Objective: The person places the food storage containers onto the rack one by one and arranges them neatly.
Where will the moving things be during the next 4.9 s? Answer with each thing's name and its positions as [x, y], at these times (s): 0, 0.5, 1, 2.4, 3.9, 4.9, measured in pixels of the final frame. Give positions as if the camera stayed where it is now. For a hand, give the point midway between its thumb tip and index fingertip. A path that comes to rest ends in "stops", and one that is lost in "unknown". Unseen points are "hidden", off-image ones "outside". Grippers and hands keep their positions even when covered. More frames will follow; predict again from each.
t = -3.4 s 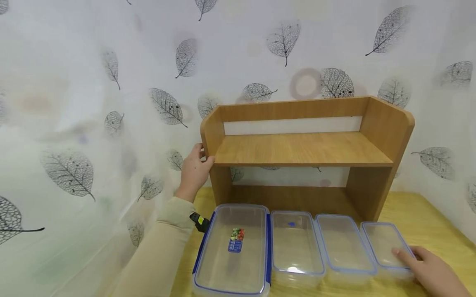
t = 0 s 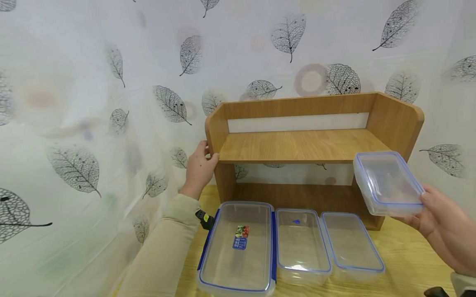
small clear container with blue-rimmed lid: hidden hidden [373, 162] [361, 147] [362, 147] [358, 144]

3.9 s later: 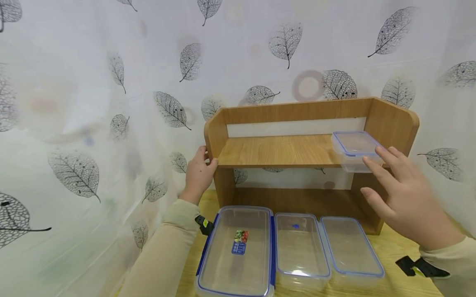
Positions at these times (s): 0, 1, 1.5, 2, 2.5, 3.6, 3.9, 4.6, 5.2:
small clear container with blue-rimmed lid: [358, 150] [355, 148] [352, 145] [351, 142] stops
right hand: [365, 173] [354, 175] [353, 171] [350, 168] [348, 166] [356, 183] [361, 195] [373, 224] [370, 240]

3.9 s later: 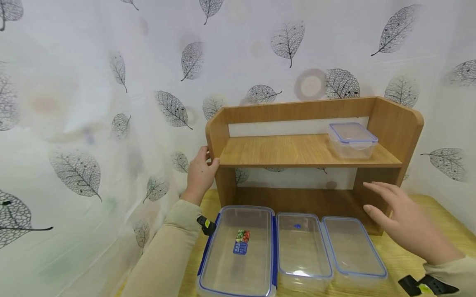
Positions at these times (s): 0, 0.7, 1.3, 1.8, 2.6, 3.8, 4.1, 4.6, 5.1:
medium clear container with light blue-rimmed lid: [353, 249] [353, 249] [353, 249] [352, 249] [352, 247] [353, 243] [354, 241] [355, 235] [349, 224]
right hand: [364, 195] [376, 225] [372, 241] [367, 252] [372, 250] [375, 239] unknown

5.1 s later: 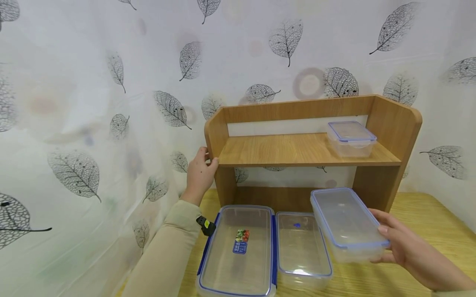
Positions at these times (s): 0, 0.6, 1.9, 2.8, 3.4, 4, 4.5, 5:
medium clear container with light blue-rimmed lid: [347, 223] [337, 210] [317, 176] [301, 164] [289, 155] [284, 150] [280, 147] [277, 146]
right hand: [373, 221] [366, 207] [343, 173] [326, 159] [313, 147] [306, 142] [300, 138] [298, 138]

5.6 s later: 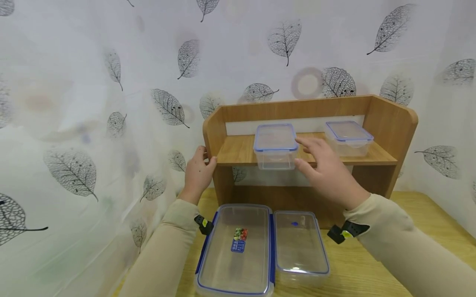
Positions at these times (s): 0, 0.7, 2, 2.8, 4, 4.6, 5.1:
right hand: [294, 149] [271, 178] [274, 168] [275, 164] [290, 177] [311, 197] [321, 220]

